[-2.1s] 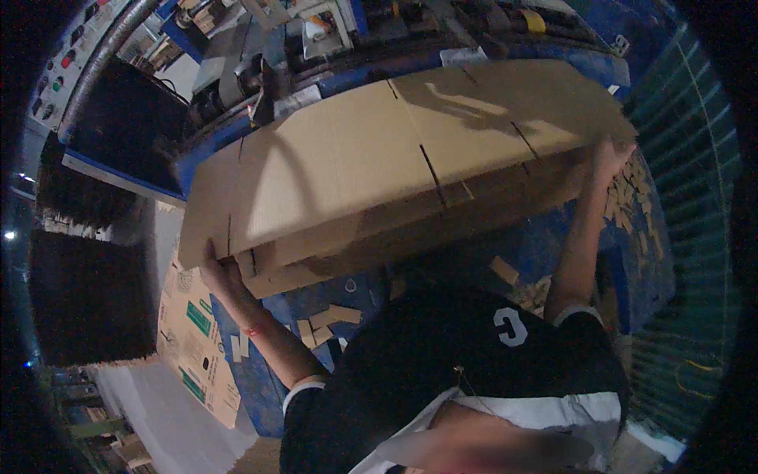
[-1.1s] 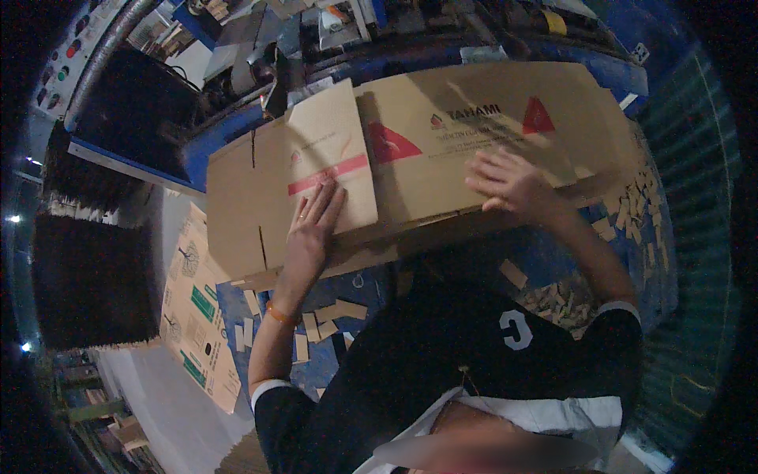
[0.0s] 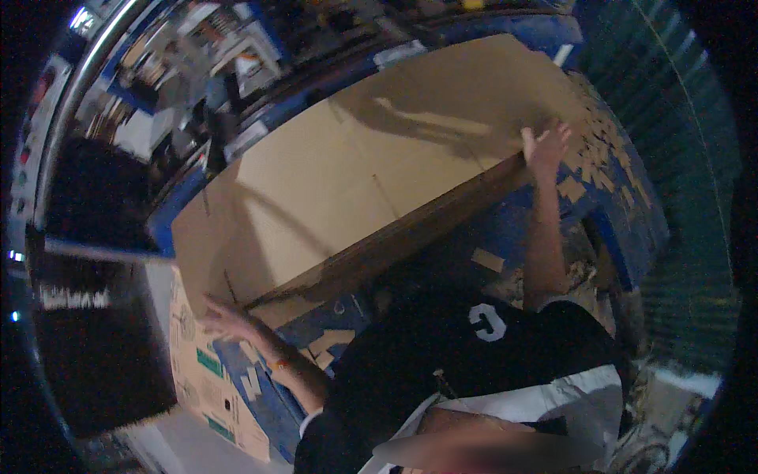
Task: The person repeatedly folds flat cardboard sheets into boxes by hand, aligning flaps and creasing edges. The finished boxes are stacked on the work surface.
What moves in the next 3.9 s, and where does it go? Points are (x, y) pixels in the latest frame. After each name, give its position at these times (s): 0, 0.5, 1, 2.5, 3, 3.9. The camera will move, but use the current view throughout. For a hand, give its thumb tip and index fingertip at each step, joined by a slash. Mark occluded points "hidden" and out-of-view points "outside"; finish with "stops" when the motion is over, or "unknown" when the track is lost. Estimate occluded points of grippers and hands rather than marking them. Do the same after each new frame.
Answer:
printed cardboard box blank: (361, 172) (346, 179) (355, 196) hidden hidden hidden
printed cardboard box blank: hidden (405, 235) (405, 235) (405, 235) (352, 170) (374, 189)
left hand: (209, 291)/(198, 314) (195, 330)/(194, 353) (236, 296)/(223, 285) (198, 286)/(187, 301) (199, 300)/(185, 316) (306, 283)/(301, 256)
right hand: (522, 123)/(554, 112) (576, 85)/(589, 81) (488, 195)/(482, 168) (461, 104)/(484, 82) (561, 97)/(577, 90) (438, 250)/(415, 228)

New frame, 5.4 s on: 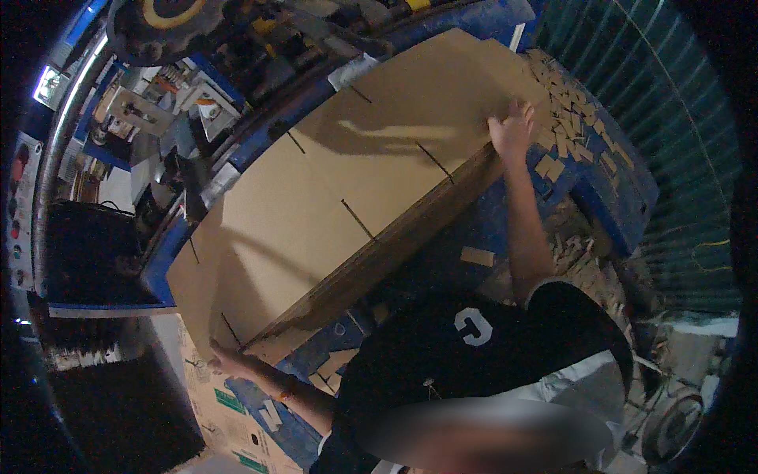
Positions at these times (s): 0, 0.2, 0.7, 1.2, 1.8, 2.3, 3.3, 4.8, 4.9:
printed cardboard box blank: (338, 190) (336, 192) (317, 212) (337, 218) (287, 138) (235, 88) hidden hidden hidden
printed cardboard box blank: hidden hidden (284, 242) (284, 242) (284, 242) (284, 242) (265, 266) (143, 211) (143, 211)
left hand: (210, 341)/(210, 351) (202, 361)/(195, 361) (205, 347)/(193, 339) (299, 314)/(295, 284) (232, 225)/(216, 198) (213, 327)/(206, 363) (210, 333)/(203, 328) (214, 246)/(175, 273) (216, 270)/(183, 303)
right hand: (485, 112)/(515, 96) (490, 101)/(511, 80) (494, 99)/(507, 69) (429, 256)/(404, 239) (335, 160)/(319, 134) (393, 106)/(403, 84) (529, 92)/(535, 70) (400, 80)/(390, 61) (415, 78)/(408, 58)

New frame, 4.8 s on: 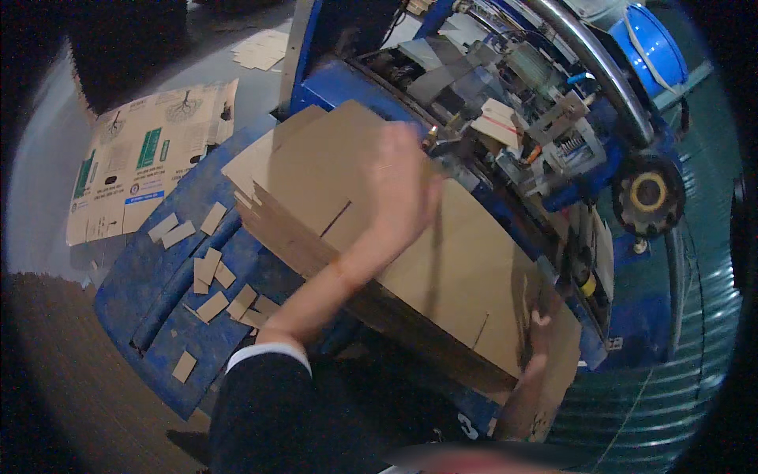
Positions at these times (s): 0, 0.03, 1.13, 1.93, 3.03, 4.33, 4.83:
printed cardboard box blank: (432, 255) (432, 255) (472, 291) (489, 245) hidden hidden hidden
printed cardboard box blank: hidden hidden hidden (442, 296) (458, 267) (465, 303) (464, 308)
left hand: (431, 184)/(409, 136) (406, 186)/(372, 143) (326, 220)/(331, 204) (414, 213)/(451, 197) (316, 176)/(287, 147) (369, 287)/(399, 280) (362, 279)/(396, 277)
right hand: (539, 302)/(551, 291) (542, 312)/(554, 303) (540, 397)/(554, 391) (489, 320)/(508, 292) (536, 377)/(543, 382) (445, 371)/(458, 353) (441, 366)/(455, 346)

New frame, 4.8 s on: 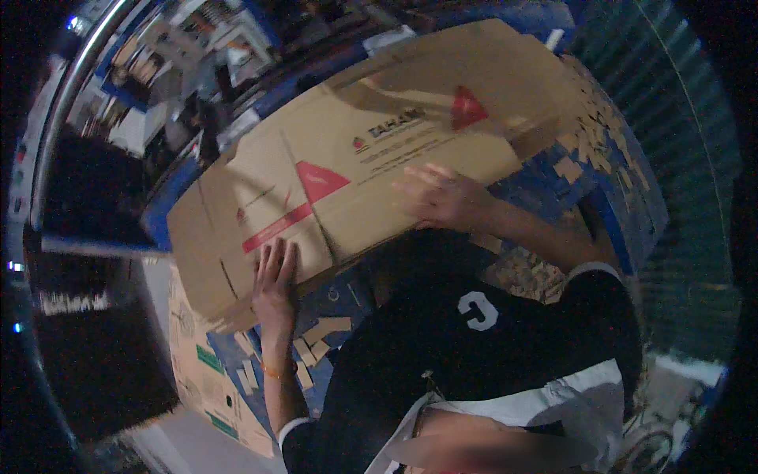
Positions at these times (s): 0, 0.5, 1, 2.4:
printed cardboard box blank: (367, 172) (349, 149) (291, 79) hidden
printed cardboard box blank: (207, 243) (207, 243) (207, 243) (311, 201)
left hand: (288, 272)/(295, 243) (276, 250)/(264, 213) (254, 132)/(233, 105) (244, 289)/(232, 276)
right hand: (423, 221)/(401, 203) (416, 192)/(393, 167) (344, 81)/(338, 64) (536, 127)/(543, 104)

